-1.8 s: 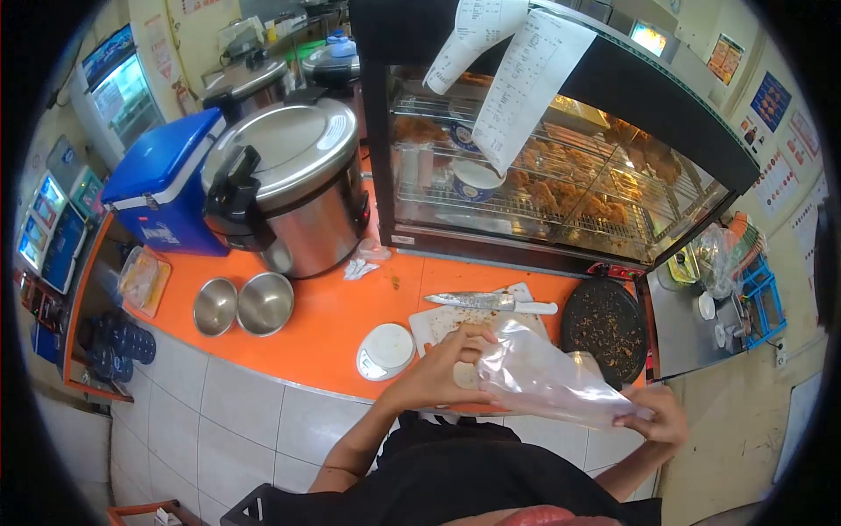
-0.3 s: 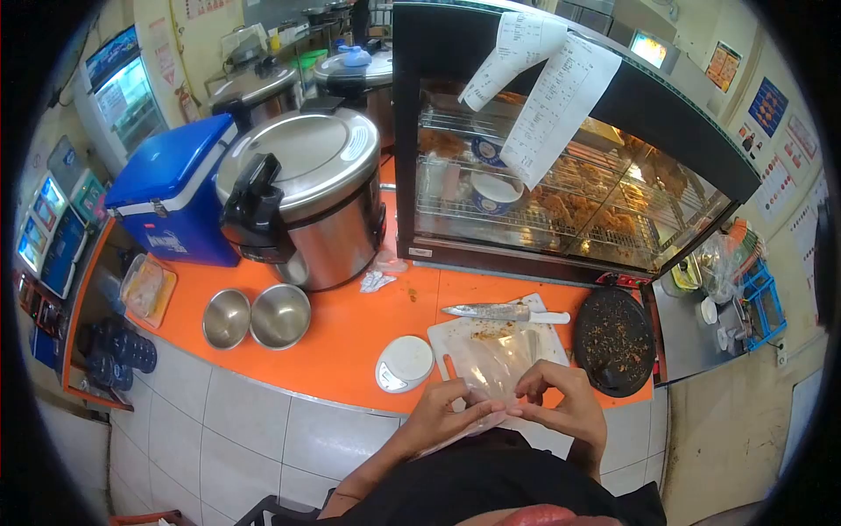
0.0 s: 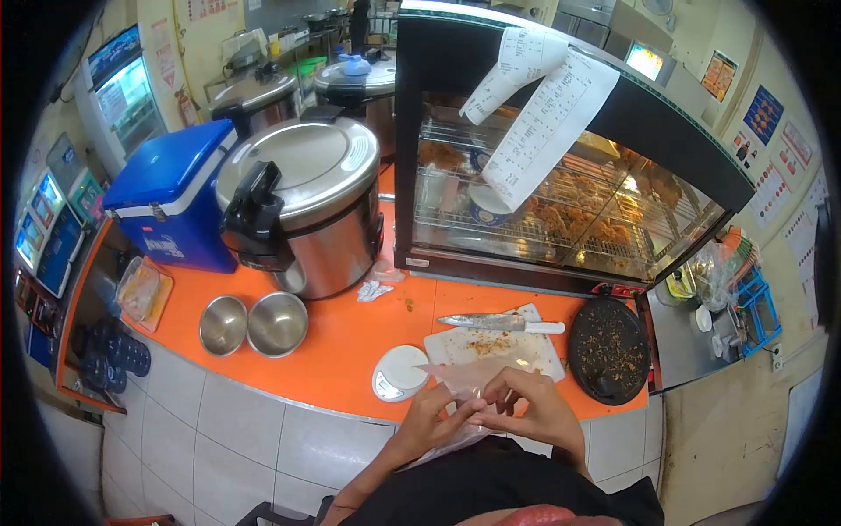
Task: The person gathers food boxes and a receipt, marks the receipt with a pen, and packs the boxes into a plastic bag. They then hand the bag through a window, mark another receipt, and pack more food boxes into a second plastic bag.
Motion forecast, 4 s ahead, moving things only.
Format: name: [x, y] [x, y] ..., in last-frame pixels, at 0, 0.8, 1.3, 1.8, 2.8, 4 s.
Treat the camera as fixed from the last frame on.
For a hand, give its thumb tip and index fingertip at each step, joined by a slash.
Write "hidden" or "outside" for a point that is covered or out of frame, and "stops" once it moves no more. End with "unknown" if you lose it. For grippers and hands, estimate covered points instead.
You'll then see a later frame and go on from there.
large clear plastic bag: [467, 397] [427, 428] [496, 459] [593, 524] outside hidden
left hand: [475, 411]/[475, 397] [440, 425]/[442, 409] [488, 452]/[486, 443] [618, 525]/[615, 518] outside unknown
right hand: [478, 418]/[493, 400] [447, 444]/[423, 395] [532, 451]/[531, 437] [611, 523]/[634, 500] outside unknown

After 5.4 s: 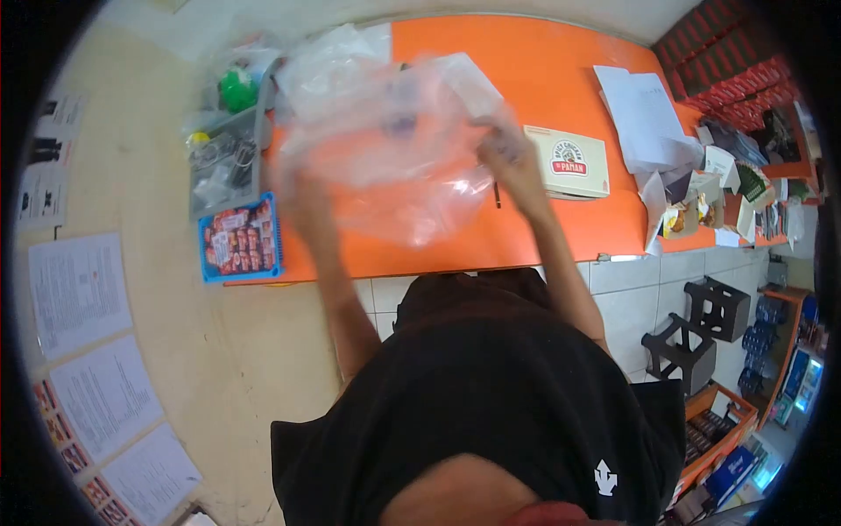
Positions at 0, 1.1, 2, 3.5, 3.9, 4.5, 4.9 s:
large clear plastic bag: [392, 155] [378, 170] [440, 212] [468, 217] [426, 211] [421, 196] [389, 202]
red and cream food box: [568, 162] [495, 268] [409, 182] [446, 210] [450, 237] hidden hidden
red and cream food box: [550, 178] [550, 178] [550, 178] [609, 214] [411, 195] stops
left hand: [306, 169]/[285, 158] [465, 211]/[427, 176] [456, 368]/[452, 340] [457, 237]/[456, 230] [358, 218]/[379, 175] [317, 119]/[322, 102] [261, 230]/[278, 213]
right hand: [471, 153]/[488, 109] [488, 206]/[455, 202] [424, 143]/[389, 156] [619, 188]/[602, 196] [410, 163]/[406, 159] [504, 232]/[499, 214] [474, 163]/[471, 158]

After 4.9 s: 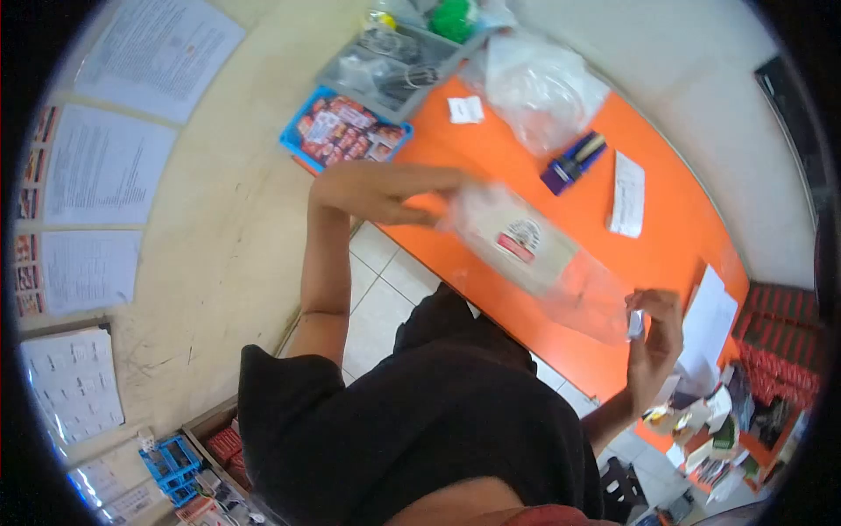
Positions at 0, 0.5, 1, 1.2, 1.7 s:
small clear plastic packet: [357, 74] [365, 77] [353, 82] [352, 79] [340, 56]
left hand: [449, 202]/[469, 197] [352, 60]/[349, 59] [354, 68]/[353, 63] [348, 60]/[345, 57] [314, 18]/[326, 18]
right hand: [634, 314]/[635, 308] [635, 341]/[655, 309] [643, 323]/[664, 298] [644, 322]/[676, 299] [636, 304]/[684, 288]

